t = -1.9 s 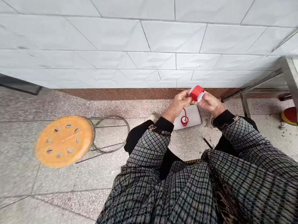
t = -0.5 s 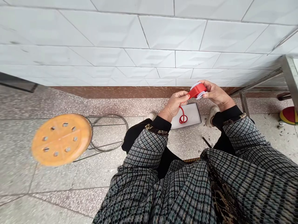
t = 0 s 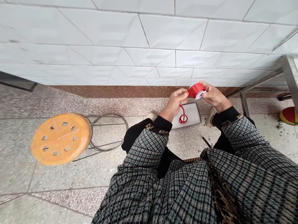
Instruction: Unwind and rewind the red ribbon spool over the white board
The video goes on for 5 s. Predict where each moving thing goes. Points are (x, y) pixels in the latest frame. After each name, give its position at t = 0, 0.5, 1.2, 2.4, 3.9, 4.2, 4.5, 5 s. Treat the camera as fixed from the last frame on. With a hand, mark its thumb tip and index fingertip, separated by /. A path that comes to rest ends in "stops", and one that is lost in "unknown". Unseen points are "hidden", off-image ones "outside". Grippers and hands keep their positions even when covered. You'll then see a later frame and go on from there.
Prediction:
red ribbon spool with white core: (197, 90) (197, 90) (198, 91) (292, 70) hidden hidden (285, 42) (209, 80)
left hand: (192, 90)/(187, 94) (192, 93)/(192, 88) (190, 96)/(192, 88) outside/(264, 58) unknown
right hand: (201, 96)/(194, 86) (200, 96)/(194, 85) (201, 98)/(195, 85) (275, 110)/(270, 41) unknown

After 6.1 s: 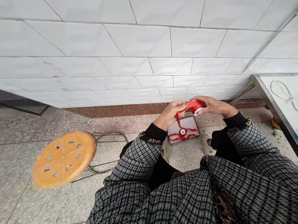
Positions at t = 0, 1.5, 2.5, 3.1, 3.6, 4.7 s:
red ribbon spool with white core: (198, 107) (197, 105) (197, 102) stops
left hand: (190, 105)/(184, 109) (190, 105)/(185, 113) (193, 104)/(190, 113) (192, 101)/(187, 104) (192, 104)/(192, 100) (190, 103)/(183, 110)
right hand: (195, 114)/(188, 100) (194, 113)/(193, 103) (198, 110)/(196, 96) (198, 104)/(193, 94) (199, 105)/(192, 92) (198, 110)/(196, 98)

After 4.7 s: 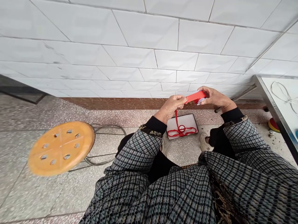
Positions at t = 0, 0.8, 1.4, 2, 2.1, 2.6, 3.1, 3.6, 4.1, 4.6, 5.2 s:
red ribbon spool with white core: (200, 96) (199, 96) (196, 96) (191, 104) (192, 103) (197, 98) (197, 96) (198, 94) (194, 94) (192, 102) (198, 96)
left hand: (193, 98)/(185, 105) (195, 99)/(187, 104) (195, 98)/(193, 96) (192, 105)/(188, 106) (191, 103)/(189, 104) (188, 100)/(183, 104) (190, 99)/(185, 104) (193, 95)/(189, 104) (191, 95)/(189, 95) (189, 103)/(188, 103) (191, 100)/(185, 105)
right hand: (199, 105)/(198, 94) (204, 101)/(196, 91) (201, 100)/(191, 92) (191, 112)/(187, 103) (191, 111)/(188, 101) (197, 105)/(194, 94) (199, 102)/(193, 91) (204, 97)/(196, 90) (200, 96)/(193, 94) (191, 110)/(187, 100) (199, 102)/(195, 91)

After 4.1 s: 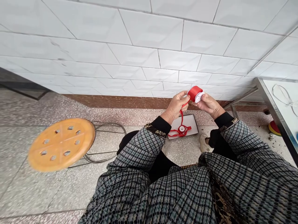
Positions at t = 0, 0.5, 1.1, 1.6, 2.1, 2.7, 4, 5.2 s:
red ribbon spool with white core: (196, 94) (193, 102) (199, 97) (198, 96) (199, 93) (200, 94) (201, 99) (199, 95)
left hand: (193, 95)/(190, 95) (190, 103)/(189, 103) (192, 100)/(186, 104) (193, 98)/(189, 103) (192, 95)/(188, 95) (194, 98)/(189, 100) (193, 103)/(189, 106) (197, 100)/(193, 95)
right hand: (202, 96)/(194, 94) (192, 110)/(189, 100) (200, 103)/(197, 92) (203, 99)/(196, 89) (205, 95)/(197, 88) (206, 97)/(197, 88) (201, 105)/(198, 96) (206, 100)/(195, 90)

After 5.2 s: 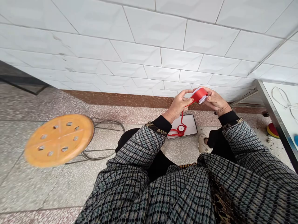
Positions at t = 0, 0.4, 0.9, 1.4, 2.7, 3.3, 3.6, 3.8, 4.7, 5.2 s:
red ribbon spool with white core: (200, 95) (195, 100) (200, 100) (203, 97) (199, 96) (196, 101) (199, 99) (200, 99) (210, 90) (203, 92)
left hand: (197, 99)/(194, 95) (195, 102)/(191, 101) (191, 103)/(189, 103) (195, 102)/(190, 105) (196, 99)/(191, 102) (195, 104)/(193, 103) (195, 102)/(192, 99) (196, 104)/(192, 105) (194, 98)/(191, 105) (197, 100)/(195, 102)
right hand: (206, 99)/(196, 90) (198, 106)/(191, 97) (199, 107)/(195, 96) (202, 104)/(199, 93) (204, 100)/(196, 91) (198, 108)/(192, 98) (197, 107)/(194, 96) (199, 107)/(197, 96) (213, 95)/(208, 84) (211, 92)/(197, 85)

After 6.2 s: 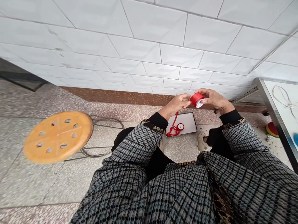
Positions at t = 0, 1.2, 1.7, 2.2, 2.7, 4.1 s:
red ribbon spool with white core: (197, 100) (203, 93) (200, 94) (198, 92) (199, 92) (202, 93)
left hand: (192, 102)/(193, 99) (192, 98)/(183, 98) (195, 97)/(189, 101) (194, 95)/(188, 97) (196, 96)/(190, 94) (193, 97)/(187, 100)
right hand: (200, 103)/(195, 95) (206, 99)/(202, 87) (205, 97)/(198, 89) (205, 94)/(193, 84) (206, 95)/(194, 84) (204, 100)/(201, 87)

